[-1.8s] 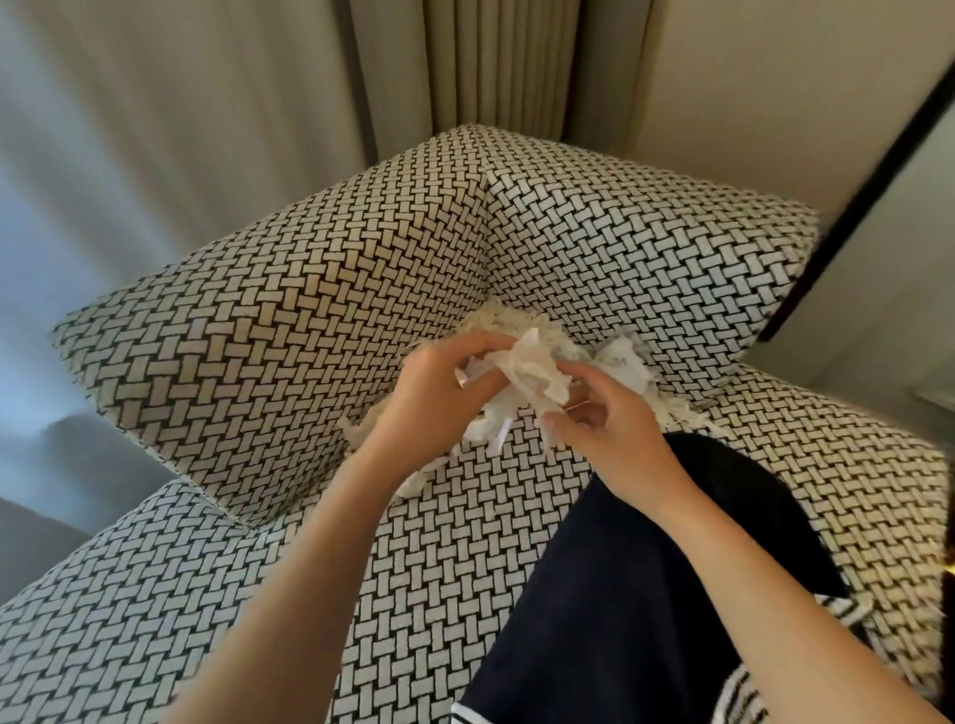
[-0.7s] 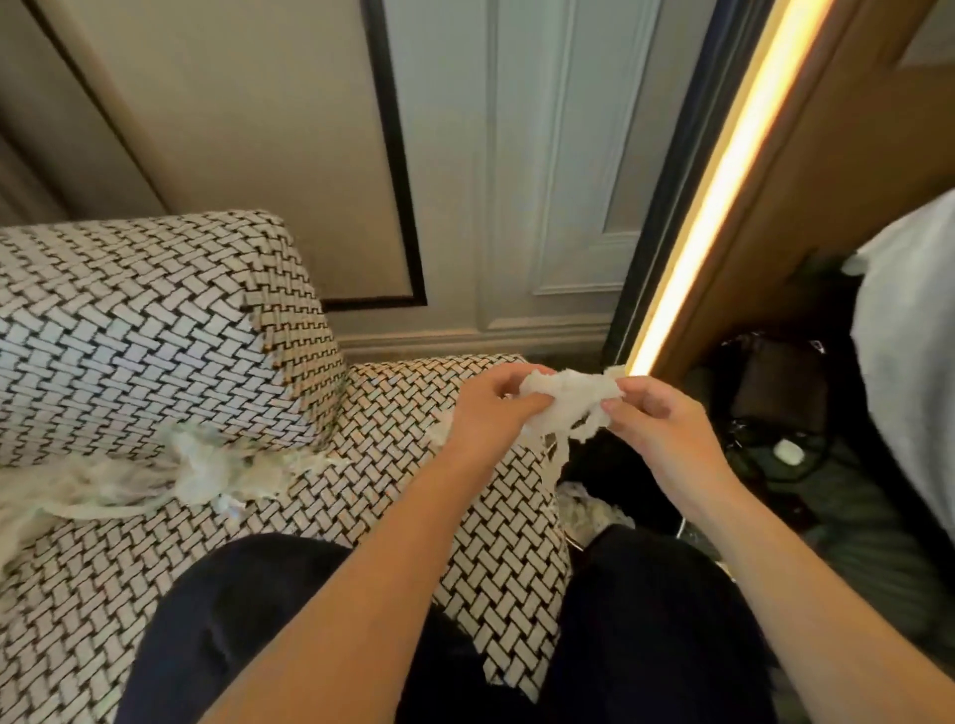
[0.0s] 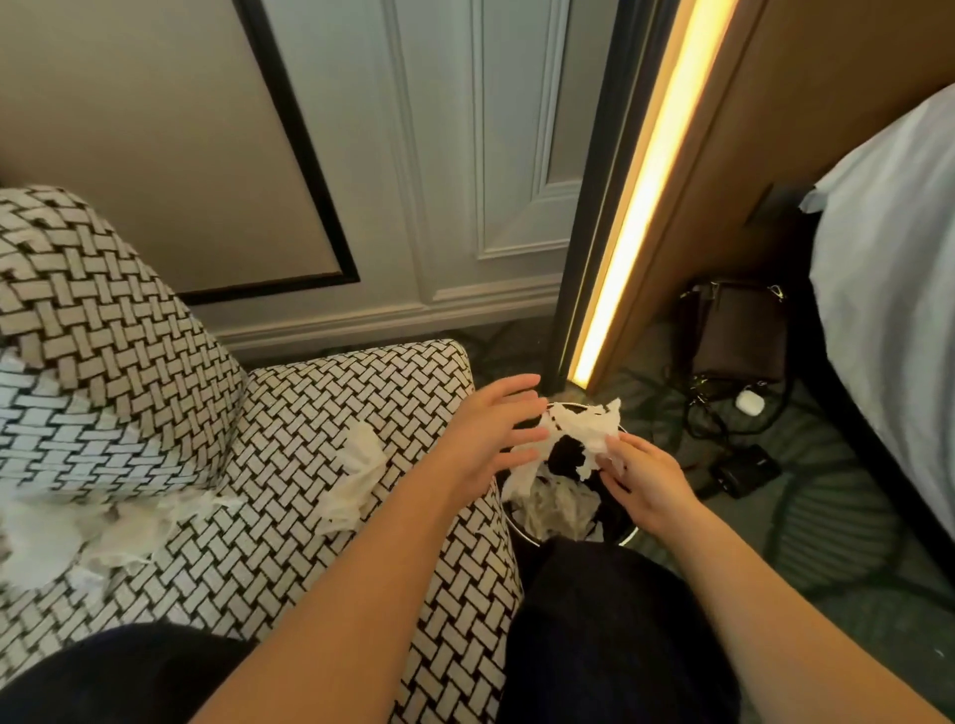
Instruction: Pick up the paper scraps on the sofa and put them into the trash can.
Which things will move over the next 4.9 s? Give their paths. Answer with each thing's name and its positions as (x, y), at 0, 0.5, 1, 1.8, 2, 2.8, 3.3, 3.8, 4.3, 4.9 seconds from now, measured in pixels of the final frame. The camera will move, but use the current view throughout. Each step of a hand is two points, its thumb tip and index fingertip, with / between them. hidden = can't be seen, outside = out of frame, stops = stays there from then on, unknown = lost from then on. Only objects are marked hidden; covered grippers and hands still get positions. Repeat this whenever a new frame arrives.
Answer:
crumpled white tissue bunch: (575, 433) (547, 510) hidden hidden hidden hidden hidden hidden hidden hidden
small white tissue scrap: (354, 478) (354, 478) (354, 478) (327, 521) (202, 525) outside outside outside outside outside
left hand: (545, 402)/(544, 376) (489, 420)/(495, 401) (301, 427)/(322, 410) (130, 474)/(150, 452) (45, 517)/(77, 489) outside outside outside unknown
right hand: (602, 440)/(598, 434) (559, 418)/(553, 415) (359, 550)/(340, 437) (329, 516)/(319, 517) (203, 521)/(196, 517) outside outside outside outside outside

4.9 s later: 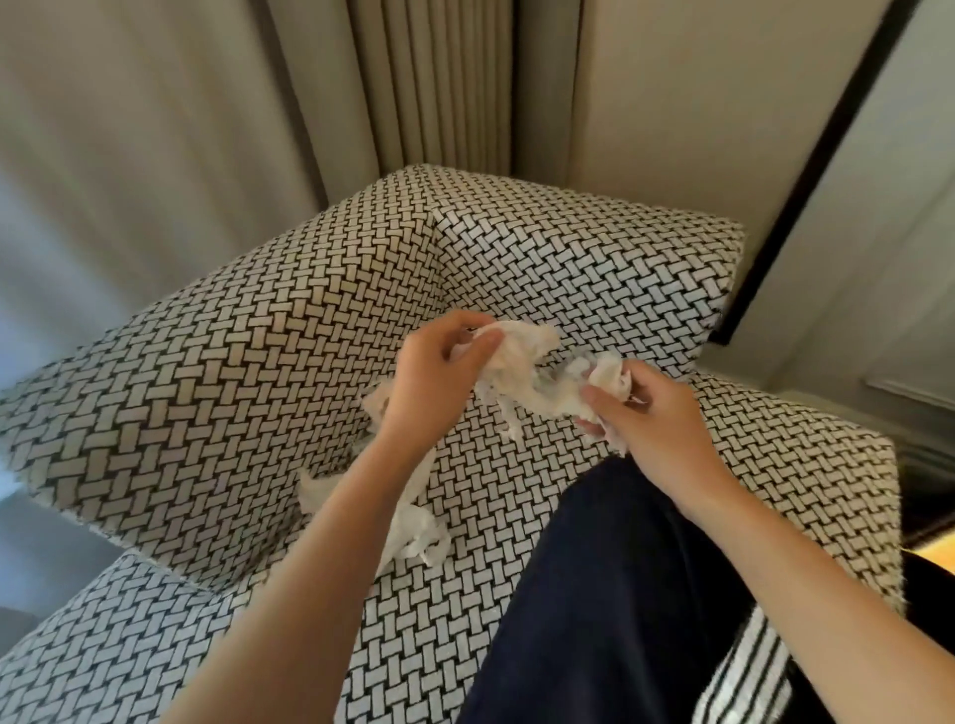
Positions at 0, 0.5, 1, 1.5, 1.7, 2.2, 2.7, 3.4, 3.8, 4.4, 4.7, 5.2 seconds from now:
small white tissue scrap: (607, 382) outside outside outside outside hidden hidden hidden hidden hidden hidden hidden
torn white tissue piece: (518, 361) (888, 375) outside outside outside outside hidden hidden hidden hidden hidden hidden
long white tissue piece: (410, 522) (410, 522) (410, 522) (410, 522) (410, 522) (410, 522) (410, 522) (410, 522) (410, 522) (410, 522) (393, 499) (439, 477)
ragged white tissue strips: (319, 491) (319, 491) (319, 491) (319, 491) (319, 491) (319, 491) (319, 491) (319, 491) (319, 491) (319, 491) (319, 491) (356, 487)
left hand: (498, 329)/(502, 323) (891, 332)/(900, 332) outside outside outside outside outside (824, 358)/(823, 351) (455, 398)/(465, 388) (318, 549)/(327, 530) (329, 542)/(337, 525) (352, 519)/(345, 479)
right hand: (578, 388)/(577, 377) outside outside outside outside outside outside (876, 347)/(818, 356) (544, 386)/(521, 395) (420, 553)/(394, 530) (426, 515)/(412, 498) (465, 463)/(471, 458)

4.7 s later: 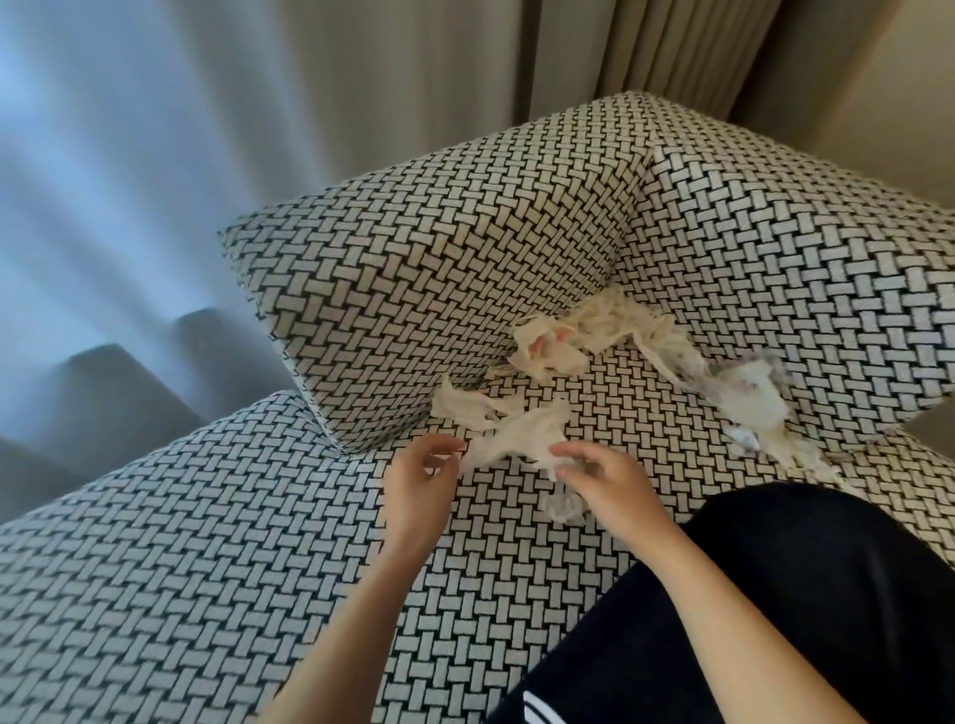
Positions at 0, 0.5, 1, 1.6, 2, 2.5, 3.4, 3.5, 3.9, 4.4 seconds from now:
long white tissue piece: (522, 436) (579, 432) (603, 422) (617, 418) (629, 417) outside outside outside outside outside
ragged white tissue strips: (472, 405) (482, 411) (500, 412) (578, 470) (589, 510) (771, 405) outside outside outside hidden
left hand: (453, 453)/(464, 440) (475, 440)/(478, 400) (508, 420)/(484, 397) (558, 474)/(560, 450) (567, 508)/(571, 500) (730, 395)/(742, 386) outside outside outside outside
right hand: (554, 464)/(542, 442) (612, 429)/(623, 426) (642, 426)/(661, 413) (652, 420)/(668, 409) (668, 415)/(685, 405) outside outside outside outside outside

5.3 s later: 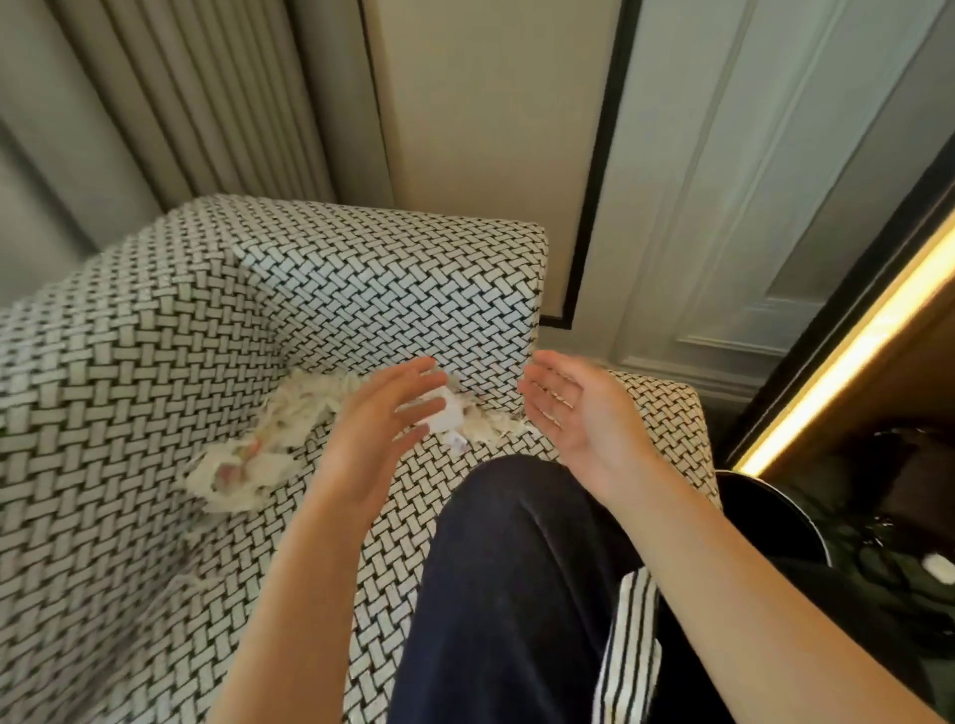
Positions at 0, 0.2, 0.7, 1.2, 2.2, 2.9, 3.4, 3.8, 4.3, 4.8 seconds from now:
thin white tissue shreds: (188, 575) (188, 575) (188, 575) (188, 575) hidden (300, 532) (301, 541) (337, 517) (340, 518) (343, 523)
crumpled white tissue piece: (236, 475) (236, 475) (236, 475) (236, 475) (236, 475) (236, 475) (236, 475) (236, 475) (248, 470) (240, 522)
left hand: (420, 370)/(437, 359) (293, 434)/(310, 419) (167, 658)/(106, 645) (222, 594)/(157, 575) (246, 521)/(211, 500) (279, 539)/(294, 510) (284, 523)/(307, 498) (236, 500)/(245, 472) (249, 485)/(241, 473) (234, 559)/(244, 550)
right hand: (547, 355)/(531, 354) (436, 389)/(424, 388) (288, 517)/(275, 521) (285, 556)/(269, 563) (293, 543)/(271, 549) (268, 554)/(264, 516) (292, 515)/(286, 514) (342, 495)/(329, 503) (342, 501)/(329, 510) (336, 507)/(328, 511)

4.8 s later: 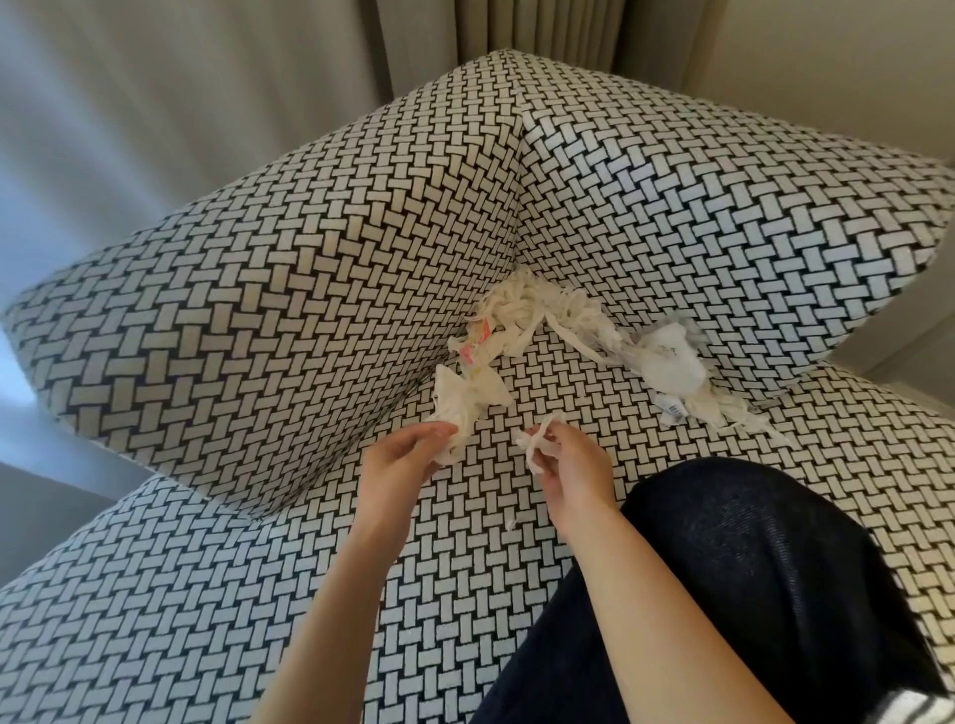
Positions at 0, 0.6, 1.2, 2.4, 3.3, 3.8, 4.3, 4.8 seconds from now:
thin white tissue shreds: (539, 442) (577, 429) outside hidden hidden hidden hidden hidden
crumpled white tissue piece: (463, 403) (493, 386) outside outside hidden hidden hidden hidden
white printed wrapper: (668, 360) (668, 360) (668, 360) (668, 360) (668, 360) (668, 360) (668, 360) (703, 334)
left hand: (448, 433)/(459, 429) (489, 402)/(499, 391) outside outside outside (716, 355)/(753, 345) (579, 375)/(597, 371) (591, 397)/(613, 393)
right hand: (540, 425)/(529, 423) (576, 410)/(566, 414) outside outside outside (834, 331)/(808, 327) (661, 361)/(666, 356) (748, 338)/(727, 347)

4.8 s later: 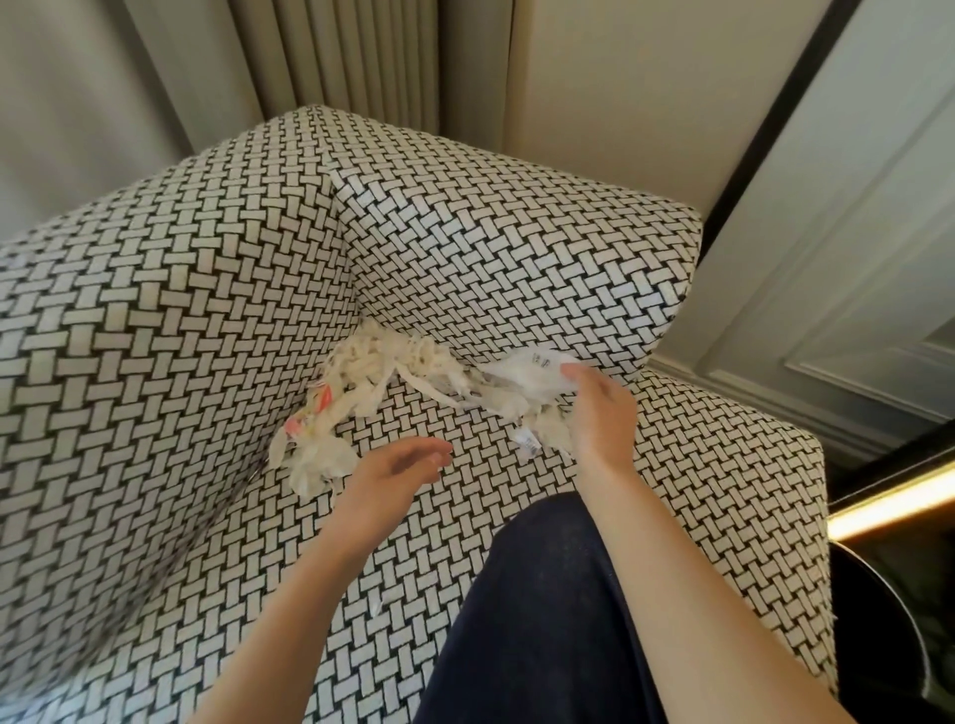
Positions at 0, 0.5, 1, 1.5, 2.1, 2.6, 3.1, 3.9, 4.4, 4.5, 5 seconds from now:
white printed wrapper: (533, 372) (612, 359) (603, 364) (607, 373) (687, 412) outside outside (927, 643) hidden hidden hidden
clear plastic sleeve: (485, 391) (485, 391) (543, 391) (513, 403) (672, 378) outside outside (904, 617) hidden hidden hidden
left hand: (438, 453)/(458, 446) (535, 422)/(542, 378) (528, 406)/(534, 392) (495, 410)/(506, 381) (575, 354)/(604, 329) outside outside (915, 584)/(937, 571) (907, 514)/(924, 505) (889, 483)/(910, 476) (560, 360)/(589, 355)
right hand: (569, 371)/(556, 381) (634, 370)/(652, 368) (638, 382)/(647, 369) (633, 390)/(650, 376) (709, 430)/(726, 413) outside outside outside/(944, 608) (896, 511)/(881, 499) (871, 482)/(852, 469) (603, 440)/(603, 406)

